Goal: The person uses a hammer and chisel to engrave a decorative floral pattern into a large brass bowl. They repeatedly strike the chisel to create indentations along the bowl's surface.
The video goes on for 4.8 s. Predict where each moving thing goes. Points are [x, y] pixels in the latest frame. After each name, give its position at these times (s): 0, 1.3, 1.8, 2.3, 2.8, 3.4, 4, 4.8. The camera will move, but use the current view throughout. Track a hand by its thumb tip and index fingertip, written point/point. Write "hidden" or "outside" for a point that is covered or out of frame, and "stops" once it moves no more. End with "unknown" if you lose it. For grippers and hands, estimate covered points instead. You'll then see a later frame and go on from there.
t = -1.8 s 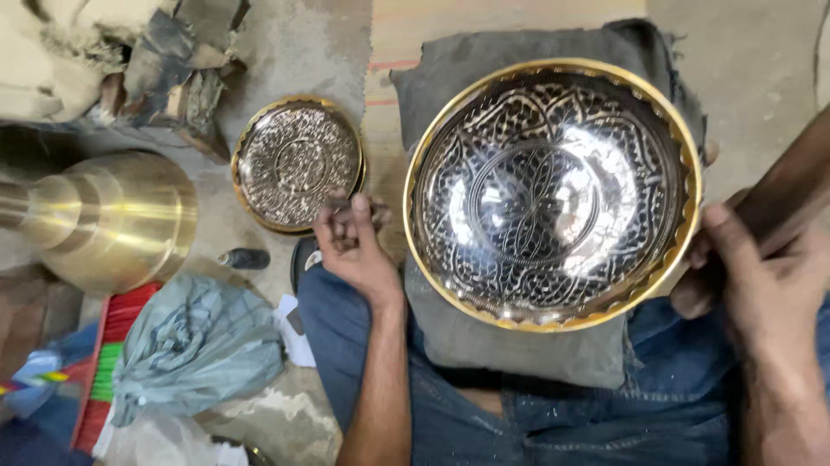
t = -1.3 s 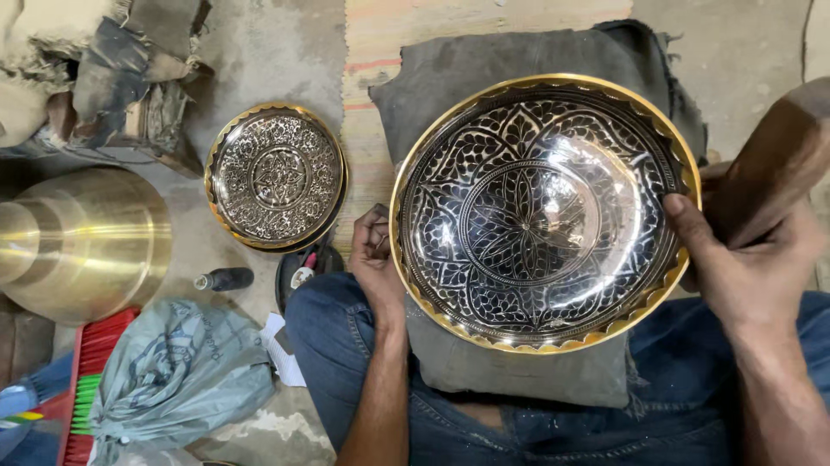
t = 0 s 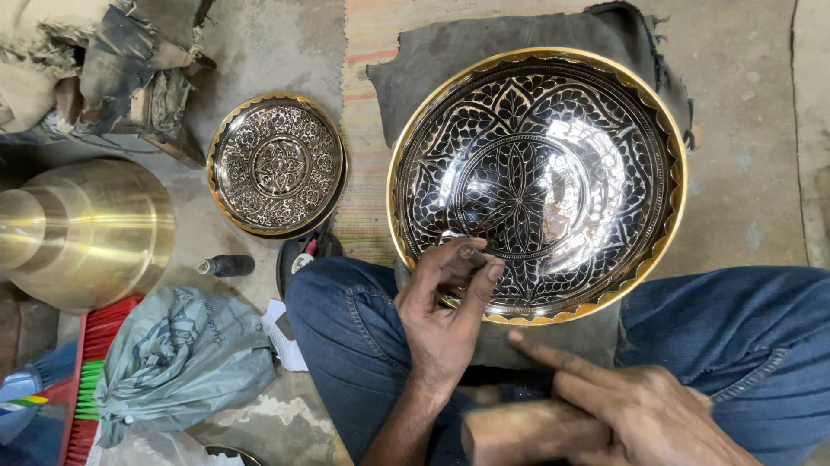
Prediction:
wooden mallet stick: [545, 431] [640, 257] [574, 233] [583, 224] [603, 207] [606, 244] [654, 213] [645, 235]
small metal chisel: [467, 259] [501, 256] [504, 266] [504, 260] [510, 255] [507, 265] [493, 266] [520, 244]
left hand: [495, 267]/[477, 244] [522, 271]/[506, 245] [524, 274]/[513, 251] [522, 271]/[514, 256] [524, 274]/[513, 245] [519, 275]/[507, 245] [504, 278]/[490, 250] [530, 271]/[523, 237]
right hand: [578, 421]/[578, 388] [670, 309]/[676, 248] [629, 252]/[630, 210] [635, 240]/[645, 205] [658, 241]/[668, 205] [667, 265]/[660, 213] [670, 260]/[691, 207] [650, 294]/[682, 249]

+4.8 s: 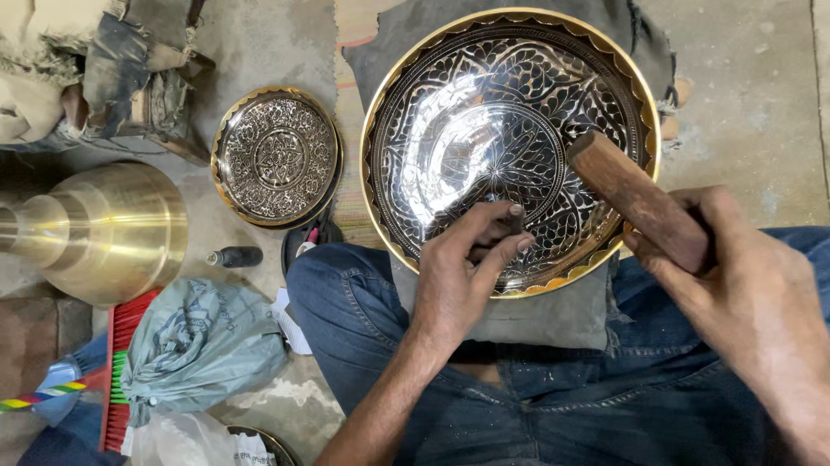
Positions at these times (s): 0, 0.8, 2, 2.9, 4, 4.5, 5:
wooden mallet stick: [642, 201] [643, 197] [651, 184] [638, 212] [629, 228] [619, 212] [613, 225]
right hand: [649, 261]/[682, 212] [669, 250]/[681, 194] [671, 254]/[683, 209] [671, 256]/[687, 204] [661, 275]/[676, 228] [662, 245]/[680, 208] [655, 259]/[669, 212]

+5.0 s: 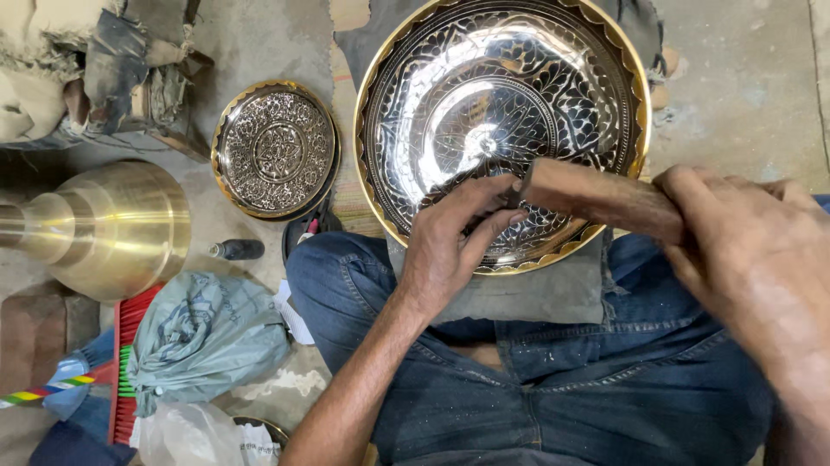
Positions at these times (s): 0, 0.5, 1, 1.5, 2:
wooden mallet stick: [610, 201] [612, 200] [643, 175] [607, 203] [629, 192]

